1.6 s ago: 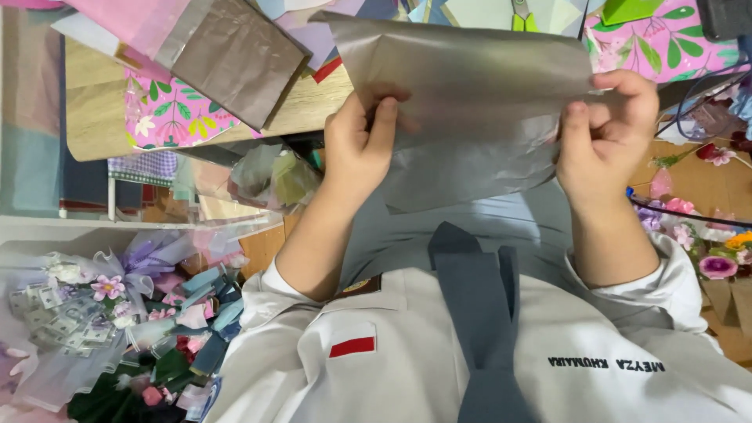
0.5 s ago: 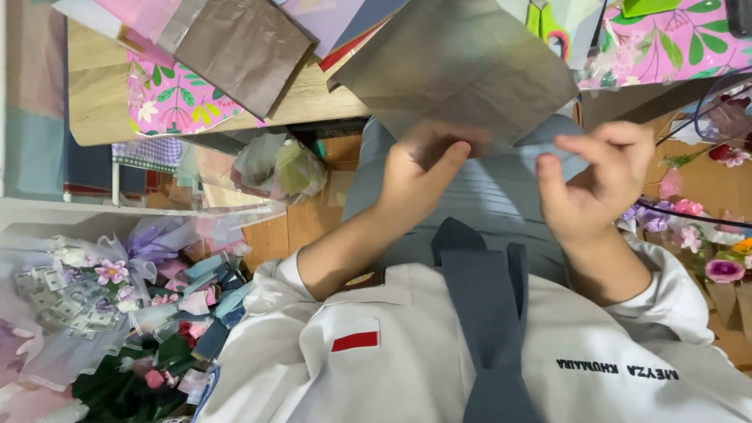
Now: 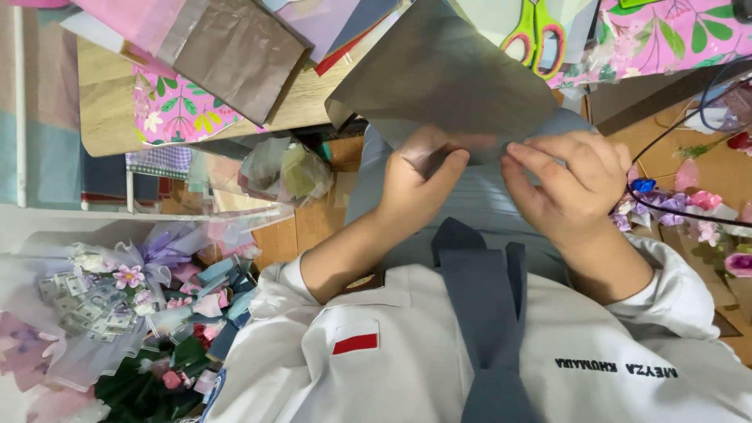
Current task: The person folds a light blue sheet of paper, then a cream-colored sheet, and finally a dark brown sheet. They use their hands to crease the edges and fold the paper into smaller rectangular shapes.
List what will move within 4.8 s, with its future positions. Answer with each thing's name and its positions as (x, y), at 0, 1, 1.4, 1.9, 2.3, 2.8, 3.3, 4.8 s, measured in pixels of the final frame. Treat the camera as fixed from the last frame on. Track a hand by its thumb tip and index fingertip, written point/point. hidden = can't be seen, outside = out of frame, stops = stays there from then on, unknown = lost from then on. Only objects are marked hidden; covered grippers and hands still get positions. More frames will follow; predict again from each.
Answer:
dark brown translucent sheet: (444, 80) (446, 102) (430, 94) (448, 128) (477, 173) (521, 200) (497, 184) (503, 174)
left hand: (463, 151)/(464, 160) (471, 177)/(493, 173) (431, 145)/(433, 152) (416, 203)/(469, 170) (479, 311)/(459, 194) (458, 160)/(501, 175) (445, 144)/(496, 136) (438, 150)/(474, 170)
right hand: (511, 142)/(512, 151) (518, 171)/(518, 185) (562, 155)/(562, 157) (567, 135)/(543, 135) (560, 127)/(557, 130) (554, 132)/(567, 119) (551, 141)/(522, 145) (560, 134)/(563, 155)

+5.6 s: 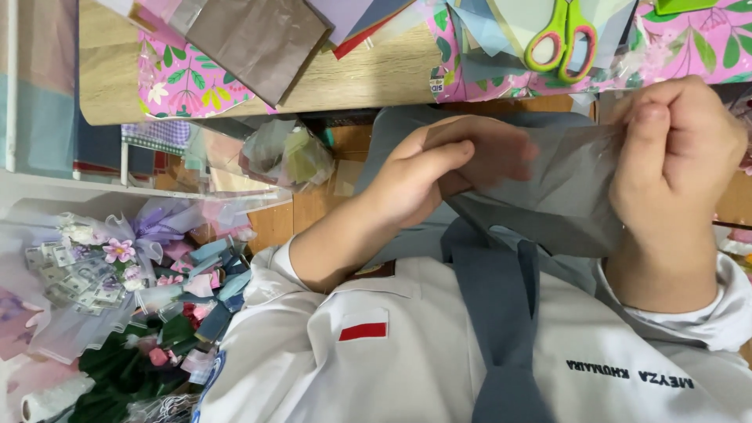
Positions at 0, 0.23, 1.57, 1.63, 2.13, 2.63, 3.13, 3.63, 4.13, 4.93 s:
dark brown translucent sheet: (541, 182) (539, 171) (538, 119) (517, 121) (494, 150) (480, 164) (446, 139) (428, 151) (396, 161) (442, 155)
left hand: (476, 148)/(521, 142) (472, 140)/(519, 128) (468, 257)/(462, 233) (498, 254)/(504, 227) (464, 189)/(471, 143) (484, 167)/(466, 198) (455, 155)/(469, 168) (474, 185)/(494, 169) (481, 183)/(505, 168) (477, 195)/(505, 182)
right hand: (654, 97)/(630, 121) (667, 103)/(643, 121) (726, 137)/(698, 138) (714, 161)/(686, 169) (488, 231)/(488, 223) (501, 220)/(505, 213) (502, 211)/(500, 208) (510, 171)/(510, 177) (527, 162)/(523, 174) (554, 167)/(555, 173)

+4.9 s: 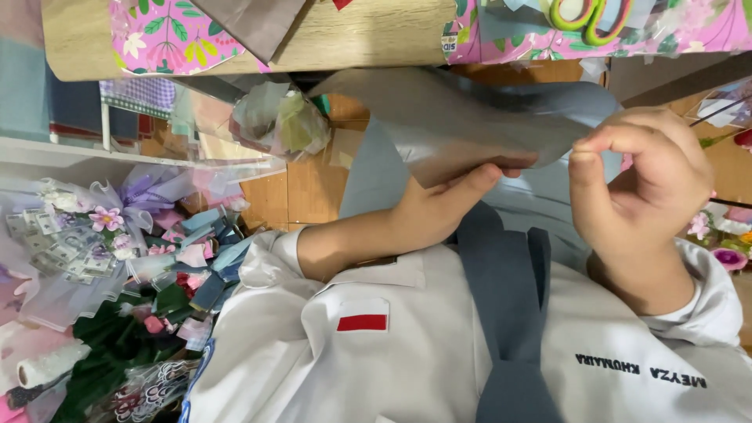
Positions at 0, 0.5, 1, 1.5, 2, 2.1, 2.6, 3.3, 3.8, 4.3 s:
dark brown translucent sheet: (458, 123) (431, 126) (446, 145) (483, 110) (481, 111) (478, 111) (465, 120) (513, 115) (492, 119) (476, 131)
left hand: (495, 170)/(526, 156) (511, 174)/(520, 181) (505, 168)/(540, 163) (505, 170)/(534, 155) (504, 169)/(531, 147) (503, 168)/(533, 144) (504, 173)/(538, 152) (497, 157)/(532, 146) (499, 164)/(534, 140) (508, 175)/(540, 138)
right hand: (584, 141)/(583, 147) (528, 169)/(535, 160) (546, 139)/(543, 148) (549, 150)/(537, 150) (545, 148)/(540, 146) (548, 148)/(542, 146) (548, 146)/(543, 143) (560, 130)/(559, 141) (541, 136)/(541, 144) (563, 138)/(555, 161)

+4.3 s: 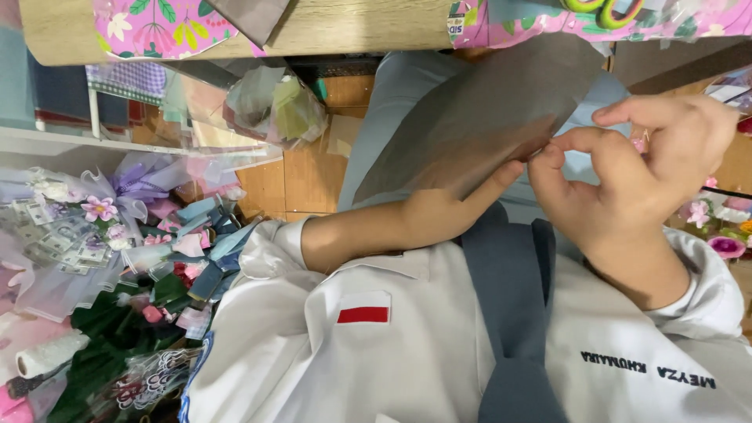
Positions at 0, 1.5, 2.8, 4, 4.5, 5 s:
dark brown translucent sheet: (482, 120) (518, 118) (526, 139) (487, 137) (485, 134) (490, 125)
left hand: (516, 167)/(550, 127) (510, 173)/(543, 136) (506, 181)/(536, 161) (504, 166)/(515, 184) (512, 171)/(526, 181) (514, 170)/(517, 183)
right hand: (575, 128)/(565, 153) (576, 138)/(560, 146) (618, 175)/(610, 111) (545, 203)/(535, 185) (536, 172)/(532, 181) (539, 170)/(533, 180)

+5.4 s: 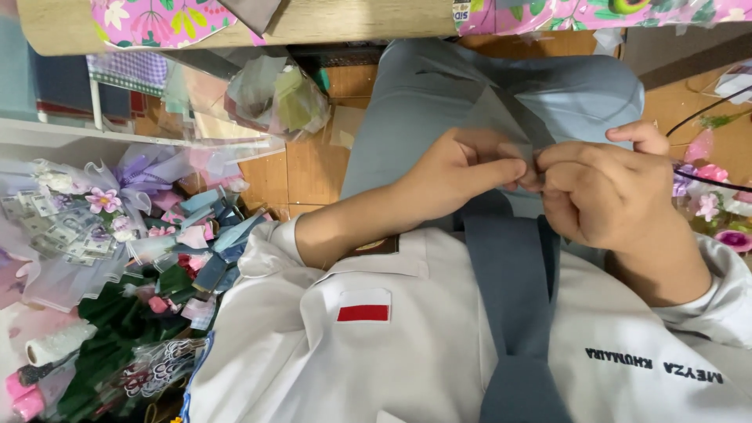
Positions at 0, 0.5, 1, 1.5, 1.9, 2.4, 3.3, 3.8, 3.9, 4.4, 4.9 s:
dark brown translucent sheet: (499, 127) (501, 109) (487, 103) (512, 110) (509, 116) (501, 109) (472, 138) (446, 103) (450, 88) outside (465, 9)
left hand: (523, 167)/(529, 181) (489, 135)/(490, 157) (486, 133)/(499, 132) (502, 135)/(514, 147) (506, 138)/(517, 148) (492, 129)/(506, 143) (487, 164)/(496, 170) (424, 132)/(436, 146) (422, 114)/(430, 135) (367, 38)/(351, 81) (317, 45)/outside
right hand: (567, 171)/(559, 183) (587, 186)/(582, 190) (613, 70)/(614, 78) (702, 6)/(706, 3) outside (693, 28)/(681, 20) (513, 131)/(482, 119) (500, 97)/(462, 86) (491, 89)/(473, 84) (724, 21)/outside (632, 13)/outside

